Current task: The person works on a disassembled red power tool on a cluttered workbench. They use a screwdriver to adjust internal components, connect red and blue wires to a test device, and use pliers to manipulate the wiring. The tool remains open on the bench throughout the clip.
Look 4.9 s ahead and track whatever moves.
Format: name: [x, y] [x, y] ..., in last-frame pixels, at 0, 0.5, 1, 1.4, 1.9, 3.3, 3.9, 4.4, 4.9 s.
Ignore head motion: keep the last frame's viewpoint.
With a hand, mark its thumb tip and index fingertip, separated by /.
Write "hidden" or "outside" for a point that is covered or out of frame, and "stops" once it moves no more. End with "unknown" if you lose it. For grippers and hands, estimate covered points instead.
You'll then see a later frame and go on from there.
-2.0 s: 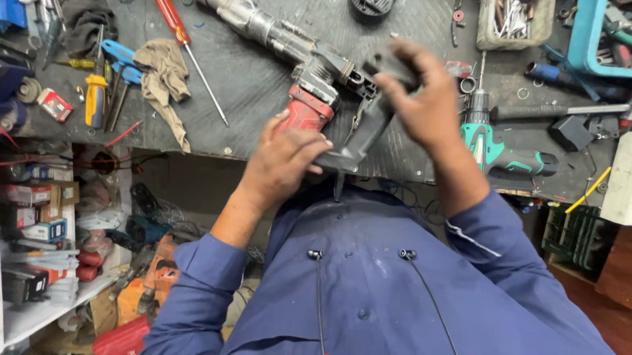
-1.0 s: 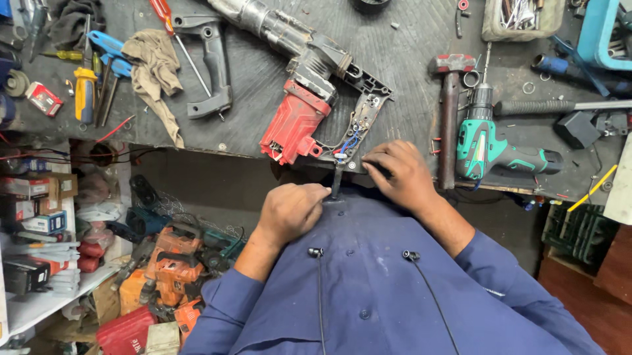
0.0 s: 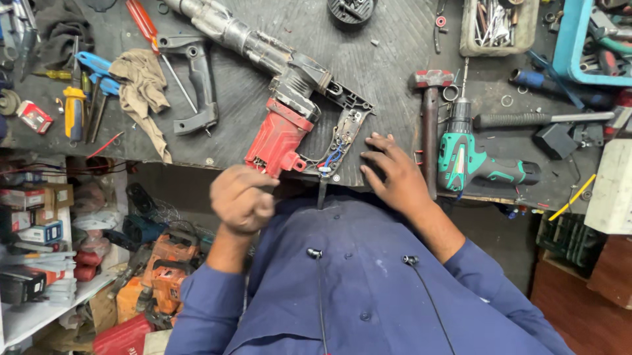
red and black test leads: [69, 172] [69, 172] outside outside outside [142, 335] [223, 317] [238, 299] [268, 312]
left hand: [272, 191]/[261, 198] outside outside outside outside [195, 251]/[227, 263] [202, 345]/[217, 337] [149, 283]/[179, 279] [190, 320]/[208, 307]
right hand: [364, 168]/[363, 155] [332, 195]/[334, 185] [302, 252]/[304, 249] [276, 287]/[277, 284] [272, 296]/[274, 293] outside [250, 326]/[232, 309] [307, 336]/[300, 323] [295, 328]/[284, 322]

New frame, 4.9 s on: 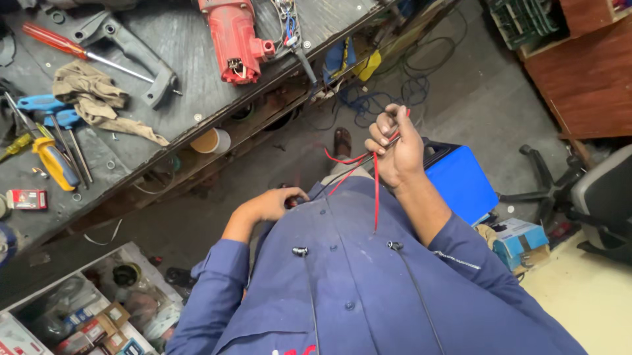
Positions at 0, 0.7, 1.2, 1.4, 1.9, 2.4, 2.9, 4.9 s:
red and black test leads: [367, 156] [419, 64] [380, 40] [410, 17] [434, 44] [406, 53] [390, 62] [349, 105]
left hand: [306, 217]/[313, 199] [433, 80]/[421, 82] [362, 29]/[385, 51] [377, 28]/[386, 41] [432, 81]/[417, 97] [437, 57]/[408, 37] [390, 54]/[394, 54] [335, 99]/[339, 94]
right hand: [405, 108]/[391, 112] [459, 15]/[441, 18] outside/[455, 7] [464, 32]/[438, 47] [430, 15]/[397, 32] [394, 79]/[394, 83] [390, 98]/[390, 95] outside

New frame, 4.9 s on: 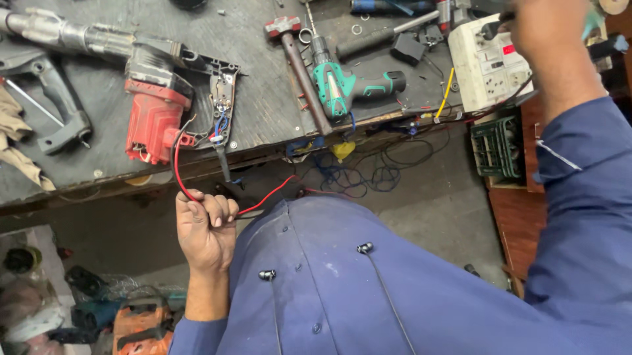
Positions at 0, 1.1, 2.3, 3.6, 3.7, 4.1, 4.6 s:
red and black test leads: [212, 209] [226, 184] [285, 164] [202, 177] [196, 180] [202, 179] [218, 118]
left hand: [189, 202]/[200, 197] [214, 188]/[222, 179] [282, 177]/[282, 176] [148, 192]/[147, 177] [144, 195]/[144, 182] [154, 186]/[153, 178] [193, 135]/[190, 130]
right hand: [497, 23]/[510, 7] [502, 22]/[510, 15] [294, 167]/[282, 158] [239, 174]/[240, 173] [235, 179]/[236, 178] [238, 177]/[238, 175] [226, 122]/[228, 115]

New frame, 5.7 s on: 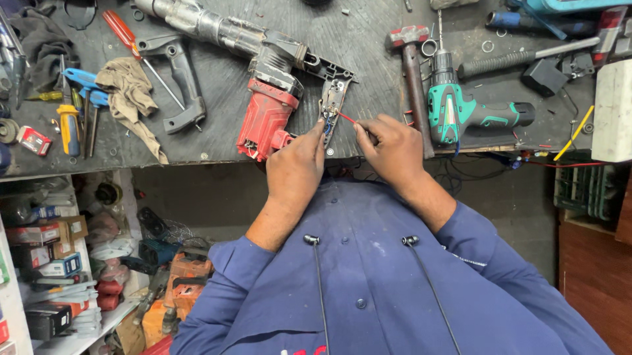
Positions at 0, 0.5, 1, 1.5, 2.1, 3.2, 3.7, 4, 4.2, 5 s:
red and black test leads: [348, 120] [348, 119] [347, 126] [352, 138] [413, 141] stops
right hand: [357, 127]/[360, 125] [356, 128]/[359, 124] [354, 133]/[356, 130] [360, 146]/[362, 141] [414, 148]/[418, 150] stops

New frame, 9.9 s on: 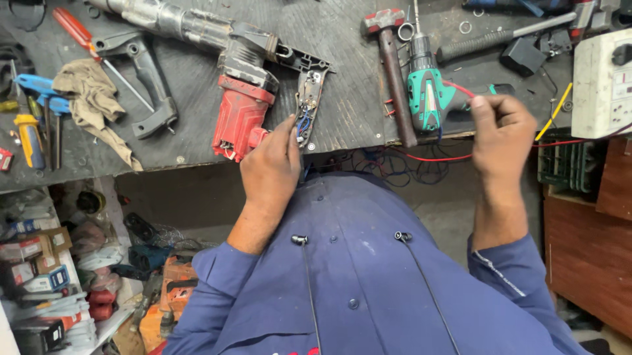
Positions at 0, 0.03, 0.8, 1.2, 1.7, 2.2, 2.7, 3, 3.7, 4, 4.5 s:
red and black test leads: [434, 158] [436, 158] [328, 152] [292, 152] [262, 167] [245, 186] [245, 187] [249, 185] [319, 171] [326, 168] [376, 143]
red and blue wire with split ends: [389, 106] [389, 106] [389, 106] [389, 106] [389, 106] [383, 108] [377, 110] [368, 114] stops
left hand: [295, 132]/[292, 118] [295, 131]/[291, 118] [323, 145]/[321, 145] [281, 140]/[285, 139] [242, 157]/[245, 151] [221, 174]/[224, 167] [223, 175]/[225, 169] [227, 172]/[229, 165] [314, 181]/[311, 178] [325, 175]/[321, 173] [270, 138]/[267, 137]
right hand: [474, 100]/[470, 107] [482, 98]/[476, 108] [336, 162]/[335, 155] [357, 136]/[356, 127] [392, 112]/[394, 103] [390, 111]/[392, 103] [380, 106]/[384, 101] [381, 100]/[381, 91] [337, 193]/[337, 179] [327, 190]/[328, 176] [383, 150]/[385, 148]

